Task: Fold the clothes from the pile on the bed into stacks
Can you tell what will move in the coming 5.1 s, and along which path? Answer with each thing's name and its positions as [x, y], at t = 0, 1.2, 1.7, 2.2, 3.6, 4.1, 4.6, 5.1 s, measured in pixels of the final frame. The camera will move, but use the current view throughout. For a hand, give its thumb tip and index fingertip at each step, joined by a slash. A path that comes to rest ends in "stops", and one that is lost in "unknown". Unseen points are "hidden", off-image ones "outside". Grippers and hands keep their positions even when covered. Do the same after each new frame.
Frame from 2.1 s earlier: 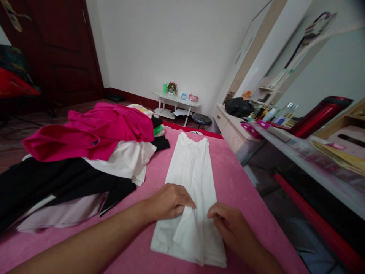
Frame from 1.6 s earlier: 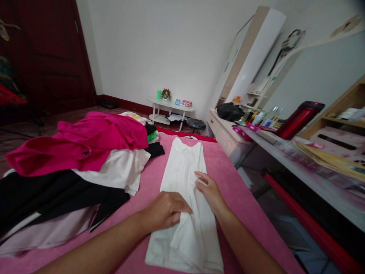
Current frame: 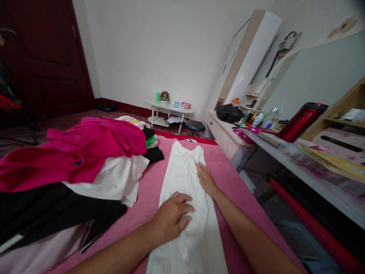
white top: [186, 192] [187, 204] [189, 204] [197, 207] [212, 130] [192, 178] stops
left hand: [189, 220]/[197, 212] [167, 201]/[180, 203] [166, 206]/[178, 209] [172, 191]/[170, 193] [183, 130]/[178, 111] [162, 177]/[169, 179] [173, 179]/[171, 182] [176, 183]/[170, 183]
right hand: [199, 173]/[195, 164] [231, 258]/[216, 256] [216, 239]/[204, 234] unknown

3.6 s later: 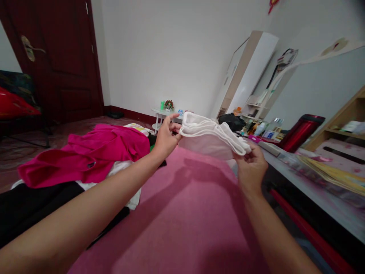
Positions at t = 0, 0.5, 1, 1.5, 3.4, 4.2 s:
white top: [211, 139] [192, 184] [190, 182] [192, 183] [215, 159] [217, 160]
left hand: [185, 138]/[180, 121] [164, 182]/[170, 184] [174, 184]/[173, 188] [177, 189]/[171, 188] [192, 209]/[201, 195] [191, 210]/[199, 202]
right hand: [233, 151]/[238, 144] [227, 200]/[221, 193] [203, 193]/[202, 195] [204, 192]/[210, 181] [226, 157]/[228, 157] [207, 172]/[213, 166]

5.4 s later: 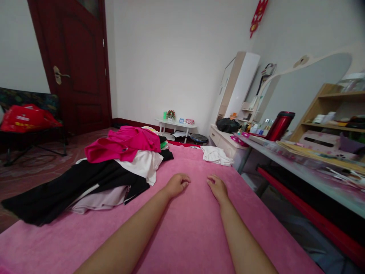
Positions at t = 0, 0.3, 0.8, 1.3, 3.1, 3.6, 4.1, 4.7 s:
magenta T-shirt: [124, 144] [124, 144] [124, 144] [124, 144] [202, 188] [195, 192] [202, 189] [200, 187]
left hand: [187, 184]/[191, 184] [177, 169]/[175, 154] [183, 181]/[183, 174] [181, 181]/[182, 173] [191, 190]/[192, 184] [190, 179]/[190, 173] [199, 196]/[197, 193] [192, 189]/[185, 177]
right hand: [209, 181]/[208, 177] [216, 172]/[224, 163] [221, 170]/[225, 166] [192, 183]/[193, 175] unknown

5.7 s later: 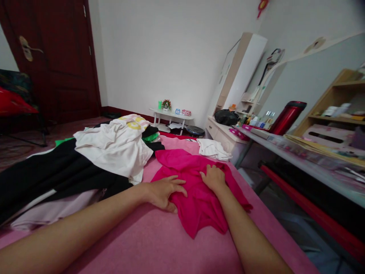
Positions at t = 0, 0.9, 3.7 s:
magenta T-shirt: [197, 186] [175, 172] [177, 201]
left hand: [174, 213]/[187, 198] [144, 135]/[145, 136] [146, 129]/[148, 138]
right hand: [201, 171]/[208, 169] [188, 209]/[187, 184] unknown

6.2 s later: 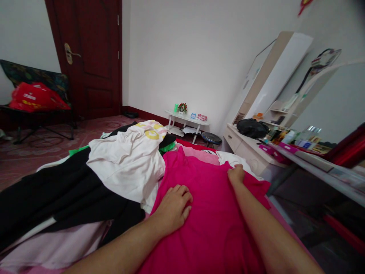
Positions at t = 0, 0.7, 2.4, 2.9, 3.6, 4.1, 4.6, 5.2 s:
magenta T-shirt: [208, 209] [212, 207] outside outside outside outside outside [212, 233]
right hand: [231, 168]/[233, 164] [171, 162]/[170, 162] outside outside outside unknown

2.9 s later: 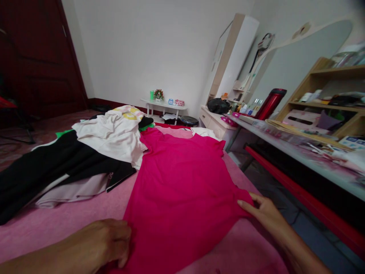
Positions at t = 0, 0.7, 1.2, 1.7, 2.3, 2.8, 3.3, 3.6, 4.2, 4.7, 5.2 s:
magenta T-shirt: [182, 186] [186, 175] [189, 189] [185, 186] [185, 173] [182, 173] [183, 170] [183, 170] [184, 169] [183, 170] [183, 174]
right hand: [240, 200]/[237, 198] [247, 200]/[241, 199] [295, 206]/[289, 213] [238, 208]/[234, 206] [203, 155]/[207, 150] [198, 141]/[205, 135] [202, 138]/[201, 139] [196, 139]/[199, 138] [201, 136]/[202, 136] [195, 140]/[199, 136] [194, 142]/[199, 138]

